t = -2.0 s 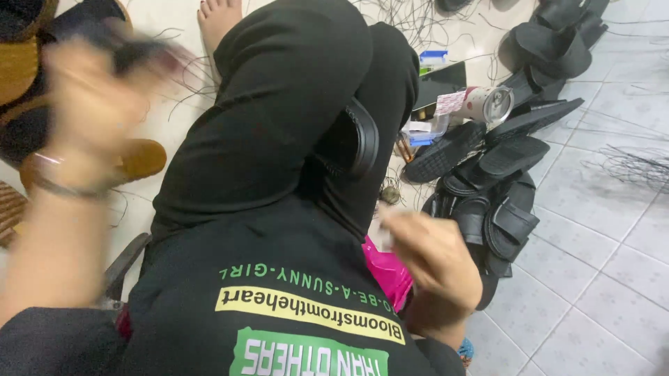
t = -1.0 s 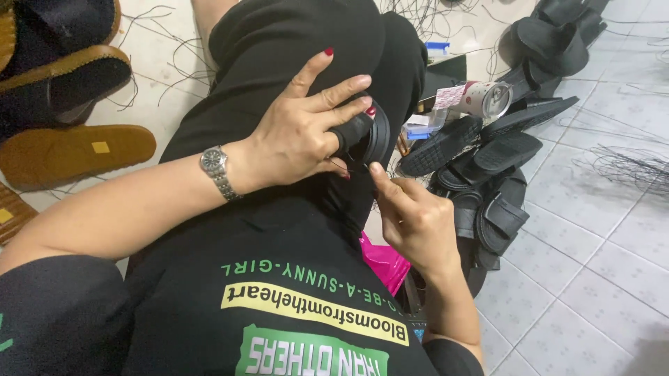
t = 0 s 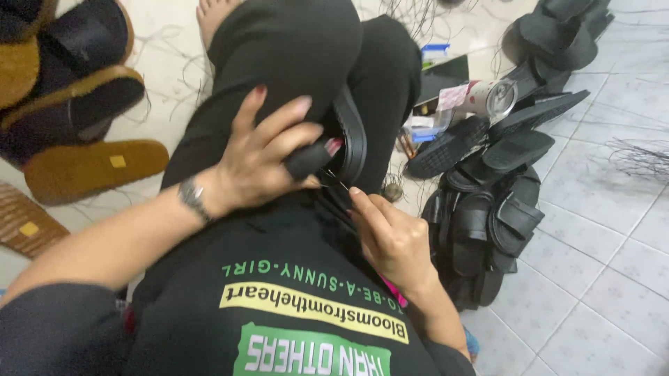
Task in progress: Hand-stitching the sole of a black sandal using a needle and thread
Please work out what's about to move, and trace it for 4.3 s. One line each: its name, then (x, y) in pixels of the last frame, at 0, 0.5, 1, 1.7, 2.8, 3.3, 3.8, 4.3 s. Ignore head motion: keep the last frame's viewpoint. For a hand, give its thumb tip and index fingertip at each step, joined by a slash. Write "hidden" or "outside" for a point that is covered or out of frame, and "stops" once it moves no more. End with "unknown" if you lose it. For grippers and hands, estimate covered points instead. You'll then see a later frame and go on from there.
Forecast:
wooden-handled stitching awl: (348, 190) (354, 187) (390, 233) (381, 220) (407, 216) (363, 225) (557, 242) (382, 201)
black stitching thread: hidden (334, 179) (358, 203) (341, 197) (351, 196) (317, 200) (302, 157) (340, 176)
left hand: (320, 170)/(323, 151) (318, 189)/(323, 178) (324, 193)/(335, 170) (330, 186)/(334, 164) (329, 174)/(321, 179) (305, 216)/(332, 162) (161, 68)/(147, 58) (330, 143)/(311, 159)
right hand: (359, 210)/(354, 189) (363, 201)/(357, 182) (396, 258)/(386, 214) (347, 223)/(347, 221) (383, 237)/(396, 205) (335, 212)/(329, 196) (554, 201)/(587, 205) (354, 183)/(352, 191)

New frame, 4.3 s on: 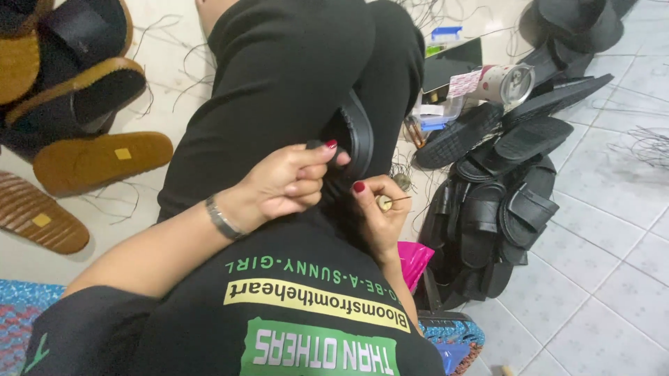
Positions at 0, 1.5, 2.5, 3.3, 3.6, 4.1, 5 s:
black sandal: (352, 134) (352, 147) (342, 133) (346, 145) (346, 144) (331, 143) (361, 144)
wooden-handled stitching awl: (386, 203) (368, 189) (344, 190) (351, 190) (393, 237) (363, 204) (373, 192)
black stitching thread: (343, 178) hidden hidden (338, 189) (360, 206) (281, 157) (226, 127)
left hand: (333, 145)/(314, 161) (344, 181)/(332, 159) (327, 157)/(344, 137) (321, 196)/(327, 182) (320, 202)/(340, 170) (124, 53)/(104, 59) (342, 183)/(335, 169)
right hand: (357, 185)/(355, 193) (378, 208)/(359, 180) (355, 207)/(352, 186) (367, 214)/(358, 195) (395, 254)/(389, 214) (377, 225)/(365, 193) (378, 206)/(362, 180)

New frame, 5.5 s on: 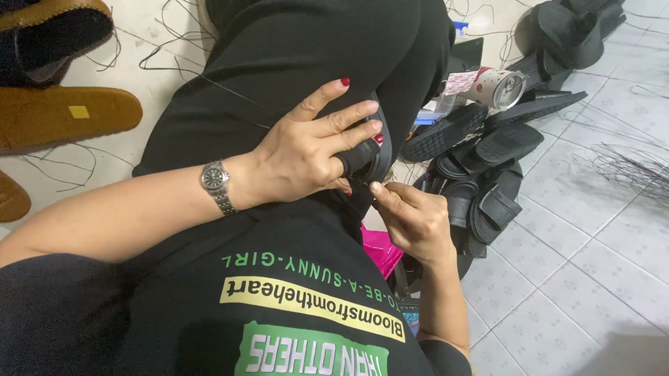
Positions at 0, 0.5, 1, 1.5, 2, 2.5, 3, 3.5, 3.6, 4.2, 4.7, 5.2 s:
black sandal: (374, 144) (371, 125) (376, 127) (371, 127) (381, 130) (386, 131) (386, 131) (386, 131) (386, 131) (386, 131) (375, 130) (380, 133)
wooden-handled stitching awl: (374, 189) (360, 175) (372, 185) (397, 224) (398, 229) (409, 212) (557, 268) (379, 204) (380, 204) (357, 249) (397, 196) (384, 189)
black stitching thread: (238, 96) (300, 138) (351, 173) (358, 195) (357, 196) (364, 198) (329, 158) (347, 183) (347, 176) (319, 161) (324, 169) hidden
left hand: (345, 182)/(341, 164) (354, 178)/(335, 146) (339, 177)/(335, 174) (336, 180)/(351, 158) (342, 180)/(350, 157) (344, 179)/(332, 176) (183, 42)/(130, 65) (340, 168)/(312, 180) (340, 148)/(316, 158) (255, 117)/(272, 130) (329, 182)/(312, 142) (351, 171)/(349, 146)
right hand: (381, 201)/(372, 184) (373, 197)/(372, 172) (380, 194)/(379, 180) (370, 221)/(374, 200) (365, 216)/(368, 213) (387, 212)/(380, 211) (561, 249)/(576, 259) (352, 185)/(350, 191) (354, 183)/(349, 191) (357, 245)/(343, 223) (387, 200)/(375, 173) (386, 209)/(377, 173)

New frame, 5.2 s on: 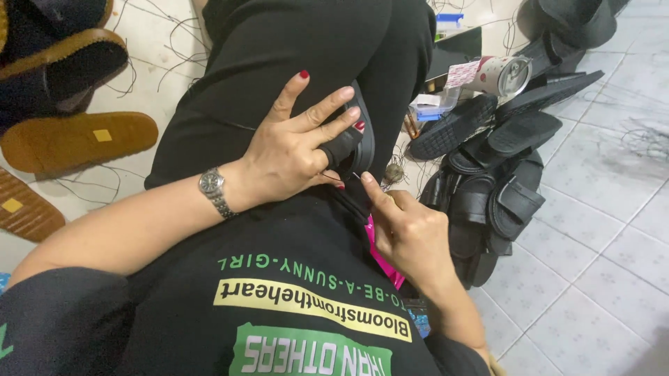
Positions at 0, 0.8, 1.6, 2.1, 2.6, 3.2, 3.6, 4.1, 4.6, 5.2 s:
black sandal: (358, 131) (342, 133) (343, 124) (342, 125) (346, 126) (341, 123) (341, 123) (341, 123) (343, 79) (345, 105)
wooden-handled stitching awl: (376, 188) (349, 180) (344, 176) (396, 224) (393, 216) (414, 219) (371, 220) (566, 219) (365, 142) (380, 186)
black stitching thread: hidden hidden (324, 177) (347, 200) (343, 188) (342, 190) (323, 181) (306, 154) (323, 159) (339, 164)
left hand: (342, 172)/(338, 149) (327, 175)/(314, 153) (318, 186)/(317, 174) (325, 184)/(333, 152) (334, 185)/(333, 149) (302, 167)/(301, 161) (307, 174)/(301, 177) (91, 31)/(71, 11) (337, 175)/(302, 171) (332, 137)/(303, 146)
right hand: (382, 208)/(367, 172) (361, 191)/(358, 171) (363, 197)/(355, 178) (361, 219)/(366, 215) (360, 215)/(359, 217) (380, 219)/(389, 198) (343, 215)/(334, 198) (551, 184)/(593, 182) (341, 122)/(354, 88) (350, 169)/(351, 179)

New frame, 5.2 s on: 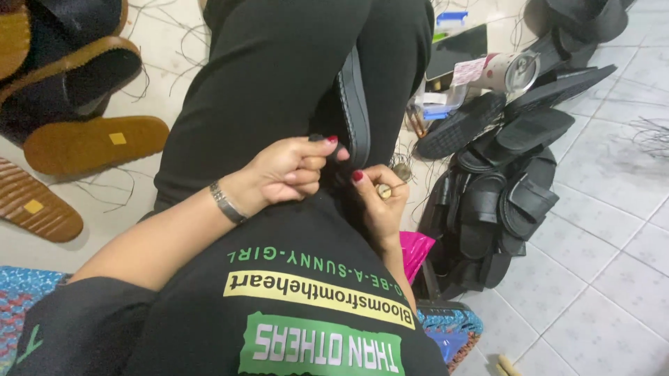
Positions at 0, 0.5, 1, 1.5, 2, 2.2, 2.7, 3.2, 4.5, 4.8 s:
black sandal: (347, 110) (347, 110) (353, 113) (350, 113) (346, 112) (341, 123) (342, 116) (342, 116) (344, 121) (346, 121)
wooden-handled stitching awl: (384, 191) (351, 247) (389, 188) (376, 185) (361, 185) (351, 185) (343, 183) (348, 179) (403, 223) (397, 222)
black stitching thread: (343, 169) (322, 173) (330, 167) hidden hidden hidden hidden (332, 174) (351, 203) (347, 198)
left hand: (335, 143)/(306, 152) (271, 147)/(282, 147) (333, 183)/(327, 125) (338, 168)/(331, 142) (334, 175)/(333, 138) (331, 181)/(316, 155) (319, 181)/(305, 165) (316, 180)/(320, 165) (332, 181)/(329, 146) (333, 182)/(330, 150)
right hand: (354, 175)/(355, 184) (351, 243)/(335, 224) (383, 201)/(363, 165) (378, 202)/(359, 164) (369, 200)/(364, 182) (363, 194)/(358, 177) (353, 196)/(354, 177) (360, 190)/(355, 176) (365, 222)/(369, 216) (360, 223)/(365, 222)

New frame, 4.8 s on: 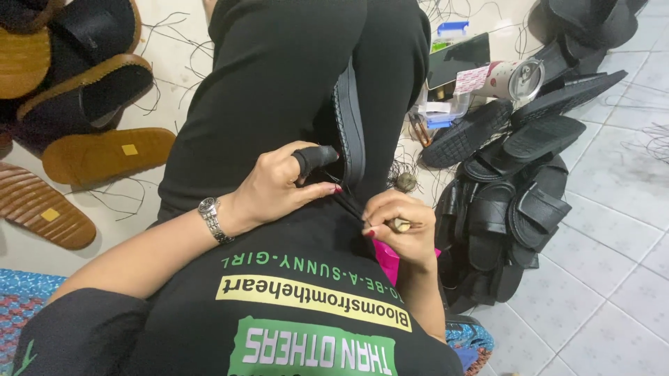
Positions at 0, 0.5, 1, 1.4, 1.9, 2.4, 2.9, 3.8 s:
black sandal: (344, 123) (340, 123) (340, 123) (342, 104) (349, 93) stops
wooden-handled stitching awl: (399, 225) (400, 216) (544, 239) (363, 145) (382, 192) (374, 181) (385, 187) (379, 192)
black stitching thread: (349, 201) (348, 200) (308, 155) (322, 164) (337, 175) (341, 157) (280, 150) (233, 121)
left hand: (335, 185)/(331, 153) (330, 182)/(328, 181) (241, 112)/(231, 114) (336, 193)/(308, 183) (324, 179)/(288, 191) (326, 130)/(315, 145) (93, 33)/(70, 40) (335, 165)/(336, 131)
right hand: (362, 226)/(367, 225) (375, 219)/(365, 218) (548, 201)/(551, 201) (338, 138)/(361, 93) (352, 187)/(352, 185) (345, 171)/(346, 177) (382, 203)/(365, 170) (379, 209)/(361, 162)

